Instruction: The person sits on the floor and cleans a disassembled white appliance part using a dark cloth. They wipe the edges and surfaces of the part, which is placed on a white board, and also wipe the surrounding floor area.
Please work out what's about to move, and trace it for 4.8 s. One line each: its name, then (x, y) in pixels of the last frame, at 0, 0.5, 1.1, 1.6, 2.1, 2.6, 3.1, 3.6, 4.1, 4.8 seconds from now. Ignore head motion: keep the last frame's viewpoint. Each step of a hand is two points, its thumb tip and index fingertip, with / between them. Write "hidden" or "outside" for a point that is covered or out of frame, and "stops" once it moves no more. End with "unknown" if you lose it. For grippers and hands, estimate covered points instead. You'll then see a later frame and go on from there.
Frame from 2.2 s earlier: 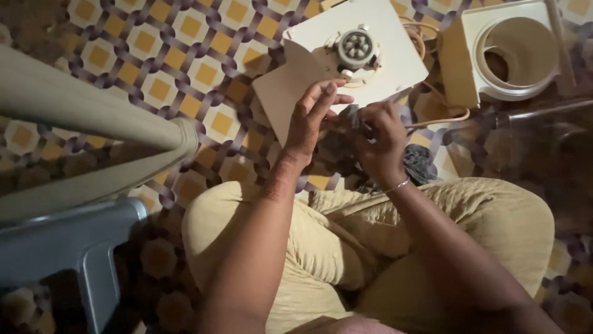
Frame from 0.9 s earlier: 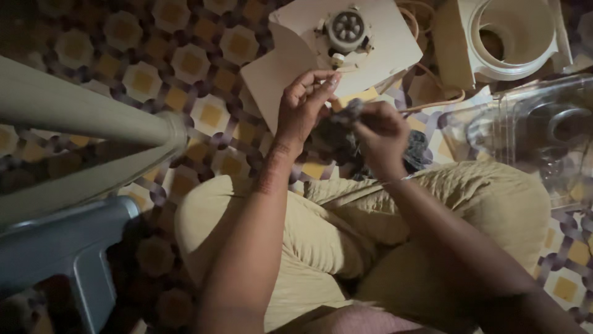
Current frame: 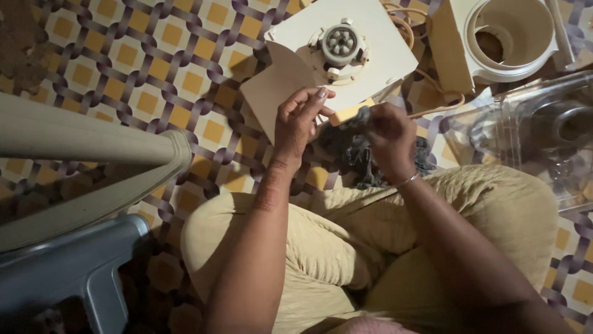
dark grey cloth: (357, 147) (351, 147) (337, 144) (350, 140) (362, 146) (353, 146) (360, 147) (358, 152) (359, 148) (349, 147)
yellow plastic appliance latch: (350, 113) (335, 119) (336, 121) (337, 123) (354, 116) (342, 122) (350, 116) (351, 116) stops
left hand: (322, 93)/(332, 95) (320, 94)/(329, 96) (320, 93)/(331, 100) (321, 96)/(330, 104) (322, 96)/(331, 102) (322, 97)/(331, 104) (321, 96)/(329, 104) (342, 112)/(335, 123) (342, 120)/(337, 125) (344, 117)/(338, 125)
right hand: (359, 126)/(365, 116) (355, 125)/(365, 119) (344, 127)/(342, 115) (354, 130)/(359, 118) (378, 112)/(376, 110) (354, 123)/(365, 108) (387, 113)/(380, 118) (372, 113)/(372, 108) (374, 112)/(370, 109) (377, 116)/(369, 118)

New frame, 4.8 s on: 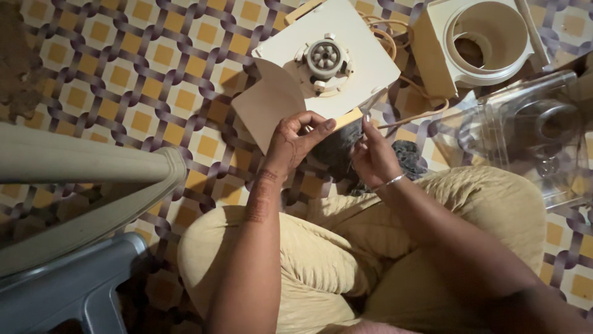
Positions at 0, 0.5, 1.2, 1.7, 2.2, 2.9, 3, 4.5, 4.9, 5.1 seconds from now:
dark grey cloth: (343, 151) (337, 150) (337, 148) (342, 153) (339, 148) (335, 152) (336, 151) (361, 157) stops
yellow plastic appliance latch: (345, 120) (348, 119) (347, 119) (343, 121) (341, 123) (338, 122) (335, 121) hidden (322, 133) (323, 132)
left hand: (334, 124)/(329, 132) (335, 127)/(326, 120) (334, 127)/(324, 109) (332, 127)/(325, 111) (331, 127)/(328, 127) (313, 110)/(323, 123) (313, 109)/(323, 122) (304, 106)/(322, 118) (305, 105)/(322, 115) (303, 103)/(321, 112)
right hand: (367, 119)/(360, 122) (354, 134)/(341, 142) (363, 131)/(350, 135) (380, 121)/(375, 125) (358, 131)/(342, 121) (346, 140)/(348, 119) (355, 125)/(348, 108) (302, 171)/(333, 125) (307, 176)/(341, 127) (300, 188)/(329, 135)

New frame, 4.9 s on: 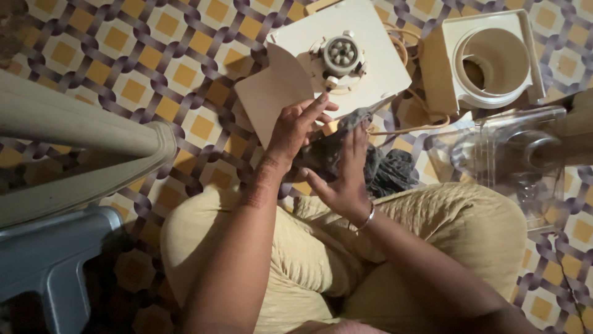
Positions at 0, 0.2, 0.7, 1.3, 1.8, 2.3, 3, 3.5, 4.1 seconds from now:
dark grey cloth: (369, 156) (366, 156) (374, 155) (348, 155) (346, 141) (330, 146) (328, 152) (342, 145) (343, 148)
yellow plastic appliance latch: (332, 127) (333, 126) (338, 124) (341, 122) (345, 119) (342, 114) (343, 112) stops
left hand: (321, 96)/(333, 109) (320, 94)/(333, 106) (324, 97)/(335, 106) (326, 98)/(335, 106) (325, 97)/(335, 104) (326, 100)/(329, 102) (335, 108)/(332, 116) stops
right hand: (308, 169)/(352, 124) (300, 180)/(339, 130) (339, 139)/(362, 111) (370, 118)/(367, 113) (367, 123)/(354, 118) (357, 129)/(346, 129) (342, 126)/(352, 122) (357, 117)/(366, 112) (359, 119)/(368, 116)

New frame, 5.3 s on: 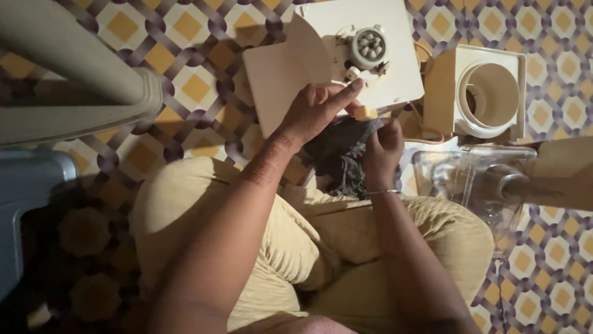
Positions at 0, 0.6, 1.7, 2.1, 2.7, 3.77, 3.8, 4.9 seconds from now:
dark grey cloth: (345, 153) (344, 148) (370, 150) (353, 149) (350, 150) (358, 148) (356, 149) (384, 159)
yellow plastic appliance latch: (362, 112) hidden (360, 118) (368, 121) (378, 120) (378, 121) (378, 122) (366, 125)
left hand: (358, 85)/(358, 109) (358, 90)/(354, 103) (357, 106)/(352, 118) (356, 107)/(349, 120) (356, 102)/(354, 112) (361, 120)/(363, 112) (361, 120)/(363, 110) (363, 122)/(360, 93)
right hand: (373, 125)/(378, 123) (369, 117)/(374, 119) (330, 145)/(370, 122) (375, 132)/(374, 123) (372, 146)/(359, 142) (418, 137)/(391, 136) (417, 136)/(391, 136) (365, 167)/(355, 136)

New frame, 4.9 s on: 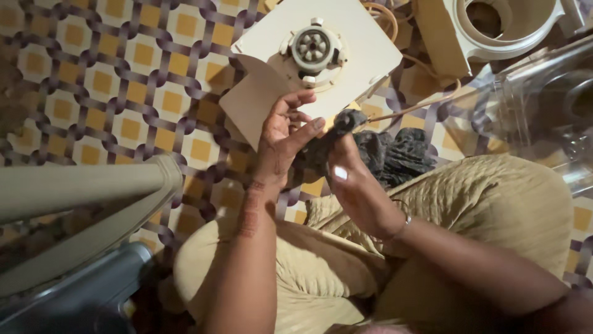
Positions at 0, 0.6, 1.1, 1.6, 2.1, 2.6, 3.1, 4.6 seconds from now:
dark grey cloth: (363, 148) (359, 155) (364, 149) (355, 141) (355, 155) (346, 150) stops
yellow plastic appliance latch: (331, 122) (342, 112) (331, 122) (333, 115) (336, 114) (328, 119) stops
right hand: (339, 172)/(331, 134) (317, 223)/(323, 153) (335, 159)/(332, 120) (345, 154)/(339, 118) (307, 199)/(321, 143) (344, 121)/(353, 98) (365, 111)/(361, 103) (358, 109)/(360, 95)

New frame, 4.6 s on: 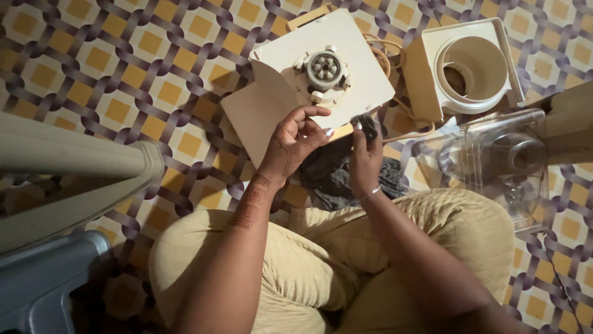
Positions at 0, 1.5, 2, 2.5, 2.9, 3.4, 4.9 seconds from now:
left hand: (329, 133)/(328, 116) (329, 133)/(327, 115) (330, 132)/(330, 114) (330, 132)/(330, 115) (328, 131)/(329, 114) (328, 131)/(329, 115) (318, 127)/(326, 110)
right hand: (358, 130)/(360, 119) (356, 135)/(357, 124) (356, 127)/(358, 120) (354, 128)/(356, 119) (352, 127)/(356, 118) (352, 126)/(357, 118) (301, 194)/(325, 153)

